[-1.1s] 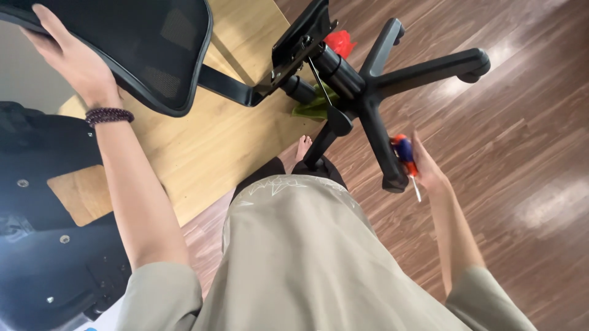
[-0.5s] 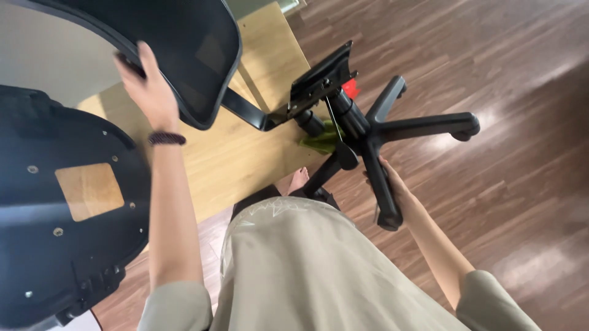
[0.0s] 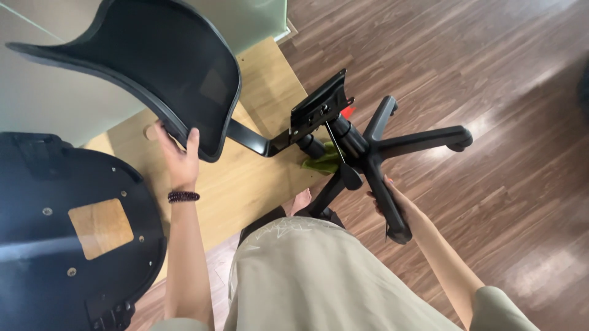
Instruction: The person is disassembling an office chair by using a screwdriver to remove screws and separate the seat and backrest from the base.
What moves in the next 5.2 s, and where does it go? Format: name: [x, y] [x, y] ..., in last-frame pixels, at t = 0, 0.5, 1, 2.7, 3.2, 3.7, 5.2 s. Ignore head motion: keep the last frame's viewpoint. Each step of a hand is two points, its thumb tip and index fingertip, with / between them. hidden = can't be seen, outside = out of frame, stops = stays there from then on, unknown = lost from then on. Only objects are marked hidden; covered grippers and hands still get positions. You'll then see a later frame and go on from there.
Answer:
black office chair frame with mesh backrest and wheeled base: [315, 116] [312, 120] [295, 133] [278, 141] [274, 128] [277, 123] [243, 148]
red and blue screwdriver: hidden [391, 192] [394, 185] [368, 202] [366, 191] [371, 191] [362, 217]
left hand: [195, 130]/[168, 115] [199, 148]/[161, 123] [180, 174]/[152, 164] unknown
right hand: [387, 176]/[373, 186] [385, 181]/[375, 194] [383, 172]/[377, 186] [364, 172]/[355, 179] [362, 164]/[353, 171] [369, 164]/[359, 168] [358, 182]/[351, 188]

